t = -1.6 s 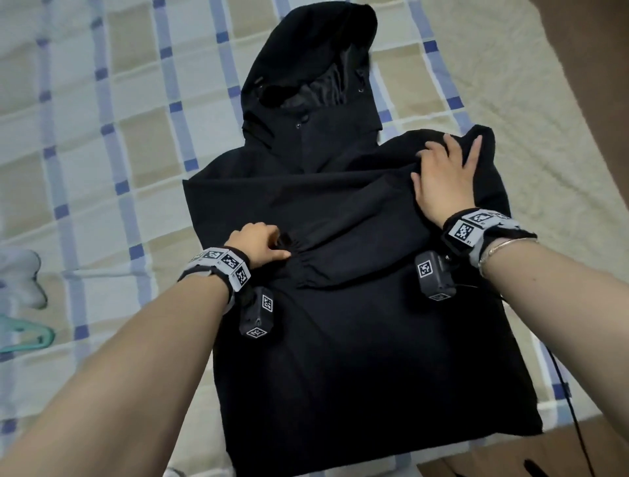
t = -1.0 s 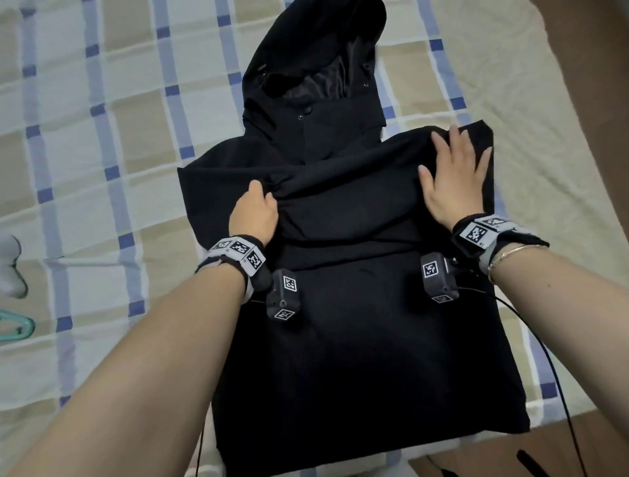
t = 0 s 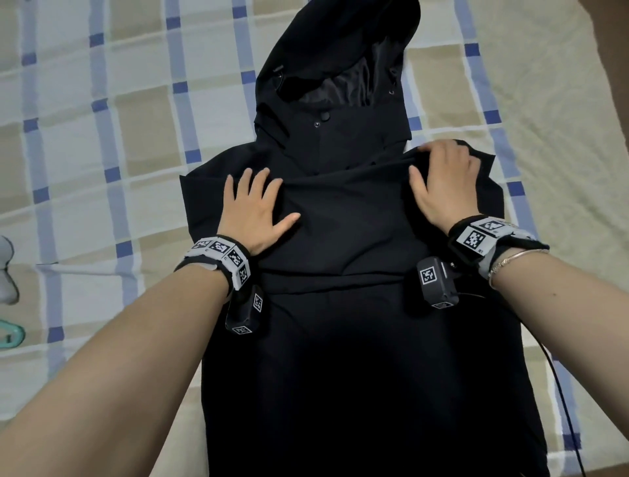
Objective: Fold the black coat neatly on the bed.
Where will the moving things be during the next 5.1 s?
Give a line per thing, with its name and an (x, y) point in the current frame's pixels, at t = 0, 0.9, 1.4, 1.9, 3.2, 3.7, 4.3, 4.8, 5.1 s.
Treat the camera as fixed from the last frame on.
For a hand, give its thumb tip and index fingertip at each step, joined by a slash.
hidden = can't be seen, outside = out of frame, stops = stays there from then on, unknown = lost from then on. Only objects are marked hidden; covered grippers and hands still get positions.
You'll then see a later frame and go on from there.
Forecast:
black hooded coat: (354, 295) (351, 291) (360, 307) (362, 324) (356, 322) (364, 339) (361, 329) (364, 336) (356, 256)
left hand: (297, 214)/(278, 181) (279, 166)/(269, 147) (295, 192)/(268, 98) (324, 218)/(311, 201) (227, 198)/(233, 194) (219, 241)/(223, 206) (259, 207)/(245, 202) (239, 229)/(244, 219) (192, 152)/(205, 131)
right hand: (414, 166)/(425, 149) (376, 129)/(341, 104) (418, 232)/(411, 232) (375, 189)/(375, 186) (404, 179)/(389, 175) (480, 229)/(485, 198) (413, 190)/(423, 191) (445, 216)/(451, 208) (494, 129)/(502, 115)

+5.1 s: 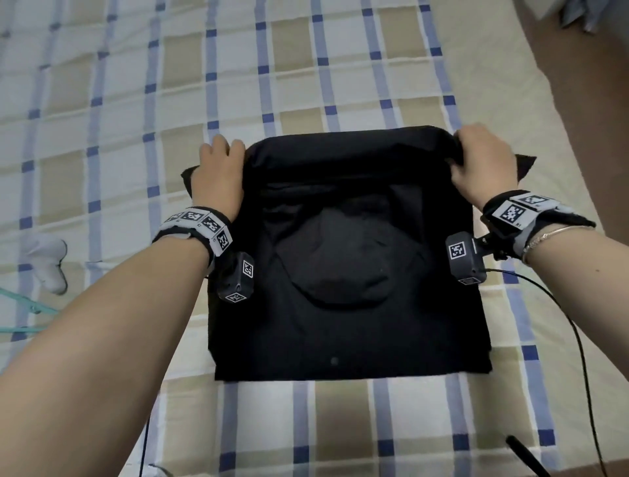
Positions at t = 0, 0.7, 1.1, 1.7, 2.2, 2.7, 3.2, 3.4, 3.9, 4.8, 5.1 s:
black hooded coat: (349, 256) (353, 291) (349, 296) (344, 293) (342, 289) (343, 291) (339, 291) (338, 289) (338, 287) (396, 296) (427, 289)
left hand: (226, 172)/(236, 158) (237, 334)/(244, 320) (297, 329)/(295, 311) (430, 334)/(459, 306) (453, 341)/(462, 298) (360, 311)/(357, 275) (246, 268)/(243, 239) (250, 264)/(245, 237) (240, 277)/(215, 287) (340, 286)/(320, 258) (435, 290)/(426, 265)
right hand: (454, 160)/(459, 150) (462, 329)/(440, 289) (486, 350)/(485, 313) (496, 354)/(488, 315) (461, 353)/(453, 306) (447, 320)/(448, 286) (326, 297)/(320, 263) (296, 276)/(302, 240) (340, 301)/(352, 265) (455, 339)/(466, 297) (501, 345)/(489, 294)

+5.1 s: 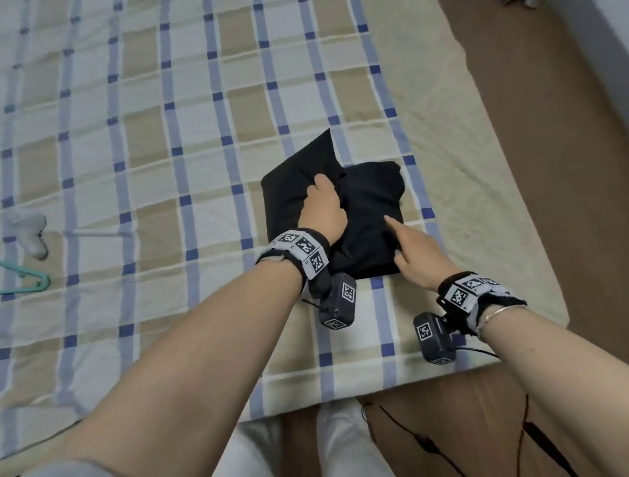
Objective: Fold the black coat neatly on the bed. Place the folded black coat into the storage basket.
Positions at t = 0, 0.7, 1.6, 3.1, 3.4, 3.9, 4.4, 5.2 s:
black hooded coat: (334, 211) (358, 220) (357, 214) (355, 220) (352, 216) (315, 213) (192, 272) outside
left hand: (334, 207)/(329, 190) (391, 234)/(387, 206) (413, 288)/(425, 251) (315, 219)/(301, 214) (306, 212)/(297, 214) (257, 220)/(259, 223) (114, 319)/(126, 312) outside
right hand: (398, 252)/(388, 214) (439, 257)/(436, 240) (438, 248)/(435, 245) (392, 212)/(395, 228) (398, 203)/(389, 224) (360, 201)/(355, 206) (217, 240)/(225, 250) outside

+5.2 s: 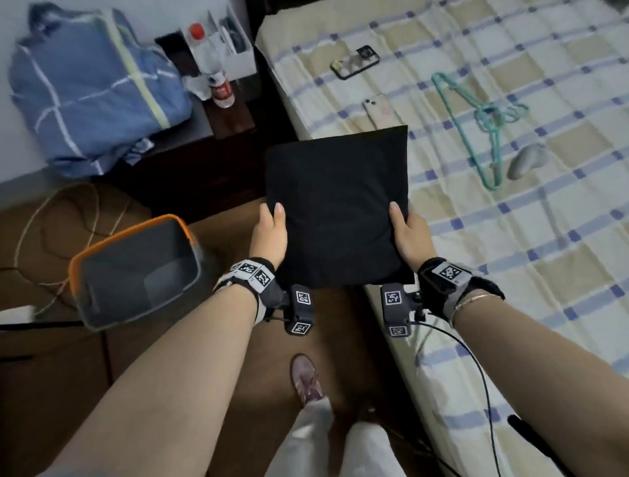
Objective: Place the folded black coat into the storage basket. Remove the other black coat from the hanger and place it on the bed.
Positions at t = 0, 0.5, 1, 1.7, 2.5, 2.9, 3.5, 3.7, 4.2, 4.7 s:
black hooded coat: (340, 209) (196, 207) (114, 238) (122, 263) (154, 271) (159, 275) stops
left hand: (278, 203)/(269, 202) (119, 229)/(125, 235) (59, 281)/(64, 287) (92, 295)/(93, 303) (134, 293)/(137, 305) (132, 298)/(138, 297) outside outside unknown
right hand: (392, 202)/(387, 215) (222, 173)/(229, 180) (108, 189)/(113, 189) (92, 222)/(98, 226) (126, 245)/(132, 241) (125, 245)/(118, 245) outside outside unknown

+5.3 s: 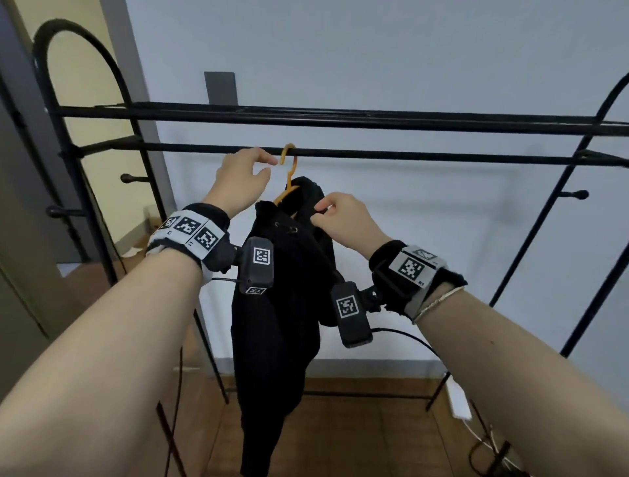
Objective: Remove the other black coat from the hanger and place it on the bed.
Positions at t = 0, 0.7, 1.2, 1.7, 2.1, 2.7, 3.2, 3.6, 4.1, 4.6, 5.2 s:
black hooded coat with chest logo: (280, 305) (282, 309) (305, 298) (298, 305) (338, 345) outside outside outside hidden hidden hidden
orange plastic hanger: (288, 190) (284, 197) (304, 188) (308, 206) (351, 239) (531, 403) outside hidden hidden hidden hidden
left hand: (265, 166)/(277, 161) (269, 153)/(283, 140) (274, 154)/(285, 132) (274, 180)/(286, 173) (331, 246)/(338, 224) (492, 374)/(473, 349) outside unknown
right hand: (314, 213)/(315, 207) (249, 217)/(275, 216) (301, 206)/(312, 213) (315, 219)/(318, 220) (363, 259)/(370, 264) (589, 464)/(594, 468) outside unknown

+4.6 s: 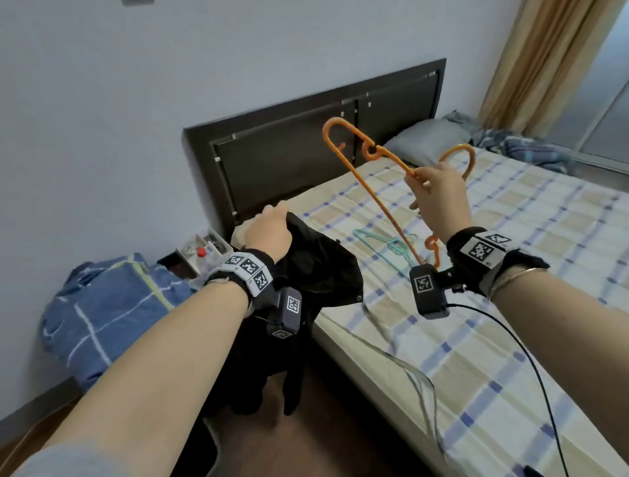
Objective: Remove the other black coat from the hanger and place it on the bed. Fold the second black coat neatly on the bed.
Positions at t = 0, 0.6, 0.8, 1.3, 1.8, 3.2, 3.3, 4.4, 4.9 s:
black hooded coat with chest logo: (280, 320) (328, 261) (330, 254) (306, 254) (306, 246) outside outside (615, 378) (622, 378)
orange plastic hanger: (398, 192) (408, 202) (326, 245) (326, 245) (326, 245) (326, 245) (326, 245) (326, 245) hidden
left hand: (278, 227)/(287, 219) (324, 178)/(336, 178) (331, 172)/(342, 174) (315, 157)/(331, 158) (312, 114)/(335, 102) outside outside outside outside
right hand: (409, 176)/(407, 185) (412, 194)/(416, 194) (406, 190)/(410, 184) (372, 227)/(392, 223) (445, 212)/(442, 217) outside outside outside outside

